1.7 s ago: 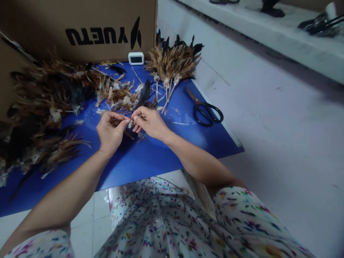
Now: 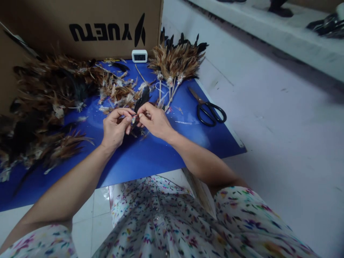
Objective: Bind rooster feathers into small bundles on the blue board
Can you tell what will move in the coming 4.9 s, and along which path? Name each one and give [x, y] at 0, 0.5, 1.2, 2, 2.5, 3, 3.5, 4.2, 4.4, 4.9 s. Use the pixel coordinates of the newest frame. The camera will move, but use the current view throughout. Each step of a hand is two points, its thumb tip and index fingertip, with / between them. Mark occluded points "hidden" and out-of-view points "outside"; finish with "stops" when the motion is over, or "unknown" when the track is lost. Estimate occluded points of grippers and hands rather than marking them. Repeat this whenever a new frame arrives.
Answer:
black feather bundle: [142, 102] [140, 104] [140, 100] [137, 98] [135, 96] [140, 97] [141, 102] [138, 108] stops
left hand: [134, 116]/[130, 118] [134, 118]/[130, 118] [136, 118]/[129, 117] [138, 119]/[126, 117] [137, 118]/[126, 117] [139, 120]/[128, 118] [138, 122]/[130, 119] [139, 132]/[133, 121] stops
right hand: [140, 115]/[138, 116] [141, 115]/[138, 115] [137, 115]/[136, 116] [136, 116]/[137, 117] [139, 115]/[138, 114] [132, 117]/[137, 118] [133, 121]/[136, 121] [134, 135]/[137, 124] [135, 135]/[136, 127] [135, 134]/[139, 128]

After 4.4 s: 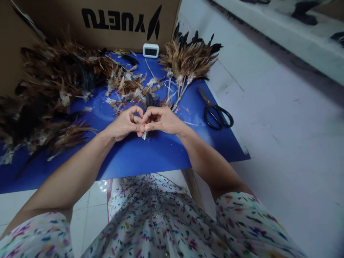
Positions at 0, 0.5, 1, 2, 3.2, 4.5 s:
black feather bundle: [149, 104] [150, 104] [152, 103] [156, 99] [147, 96] [165, 108]
left hand: [148, 129]/[141, 117] [148, 127]/[142, 116] [148, 124]/[144, 117] [150, 121]/[142, 118] [146, 118]/[136, 115] [141, 116]/[134, 111]
right hand: [143, 130]/[144, 122] [143, 129]/[147, 124] [142, 124]/[147, 121] [142, 118]/[146, 118] [145, 113]/[142, 116] [144, 113]/[141, 114]

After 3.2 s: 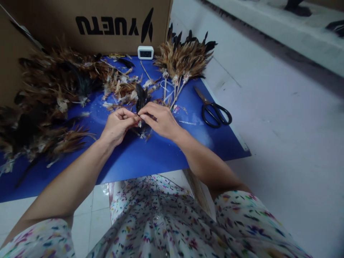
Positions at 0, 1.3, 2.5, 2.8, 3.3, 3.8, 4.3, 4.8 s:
black feather bundle: [141, 99] [160, 110] [162, 109] [160, 108] [162, 104] [152, 92] [128, 80] [102, 83]
left hand: [142, 120]/[132, 117] [138, 118]/[130, 114] [135, 116]/[125, 113] [134, 115]/[122, 111] [136, 111]/[133, 114] [142, 114]/[138, 122] [133, 107]/[127, 114] unknown
right hand: [141, 116]/[138, 118] [140, 115]/[138, 117] [145, 119]/[144, 121] [146, 119]/[143, 121] [146, 115]/[141, 117] [141, 115]/[138, 118] [147, 113]/[137, 111] [144, 113]/[139, 115]

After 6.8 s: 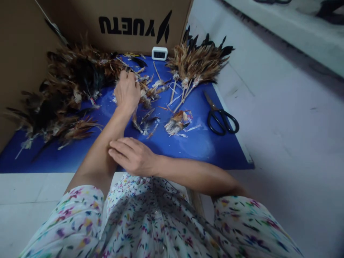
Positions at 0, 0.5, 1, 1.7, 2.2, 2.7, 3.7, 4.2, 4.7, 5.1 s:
thin pink thread: hidden hidden hidden hidden hidden hidden [133, 110] [142, 100] [155, 101] [160, 104]
curved brown feather: hidden hidden hidden [166, 110] [155, 106] stops
left hand: [138, 83]/[137, 80] [139, 82]/[137, 79] [152, 92]/[152, 92] [161, 115]/[157, 120] [149, 110]/[145, 111] [144, 107]/[141, 102] [129, 97]/[128, 92] [116, 93]/[116, 89] [112, 94]/[114, 90] [126, 99]/[126, 97]
right hand: [116, 156]/[111, 150] [115, 159]/[112, 156] [119, 165]/[119, 166] [122, 164]/[120, 167] [122, 161]/[121, 162] [129, 142]/[125, 141] [142, 119]/[136, 119] [167, 103]/[161, 102] [197, 106]/[193, 106] [196, 109]/[192, 109]

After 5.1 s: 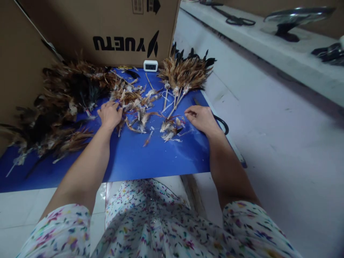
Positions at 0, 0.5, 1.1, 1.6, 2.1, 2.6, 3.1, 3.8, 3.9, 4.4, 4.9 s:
thin pink thread: [154, 112] [152, 110] [154, 109] [151, 107] [158, 110] [162, 114] [164, 114] [157, 116] [156, 116] [159, 114] [155, 117]
left hand: [121, 109]/[121, 107] [111, 103]/[114, 100] [116, 105]/[114, 104] unknown
right hand: [187, 115]/[184, 115] [188, 115]/[185, 114] [189, 114]/[187, 114] [190, 114]/[187, 114] [192, 113]/[188, 113] [194, 114]/[191, 113] [195, 114]/[193, 112] [185, 123]/[183, 122] [186, 122]/[183, 123] [184, 116]/[186, 116] [161, 118]/[166, 115]

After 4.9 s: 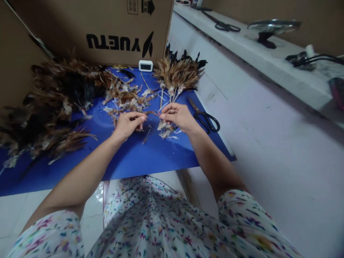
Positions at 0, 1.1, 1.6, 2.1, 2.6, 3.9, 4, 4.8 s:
thin pink thread: [153, 115] [147, 117] [147, 114] [148, 121] [146, 118] [158, 107] [159, 106] [147, 120]
left hand: [146, 117]/[146, 118] [142, 118]/[142, 121] [138, 114]/[138, 116] [146, 124]/[146, 128] [143, 118]/[143, 122] [138, 111]/[140, 115] [139, 112]/[139, 116] [148, 122]/[146, 127]
right hand: [159, 117]/[163, 113] [152, 116]/[155, 114] [156, 114]/[158, 112] [151, 120]/[153, 117] [155, 121]/[149, 120] [181, 106]/[175, 103] [182, 106]/[176, 103] [148, 118]/[148, 122]

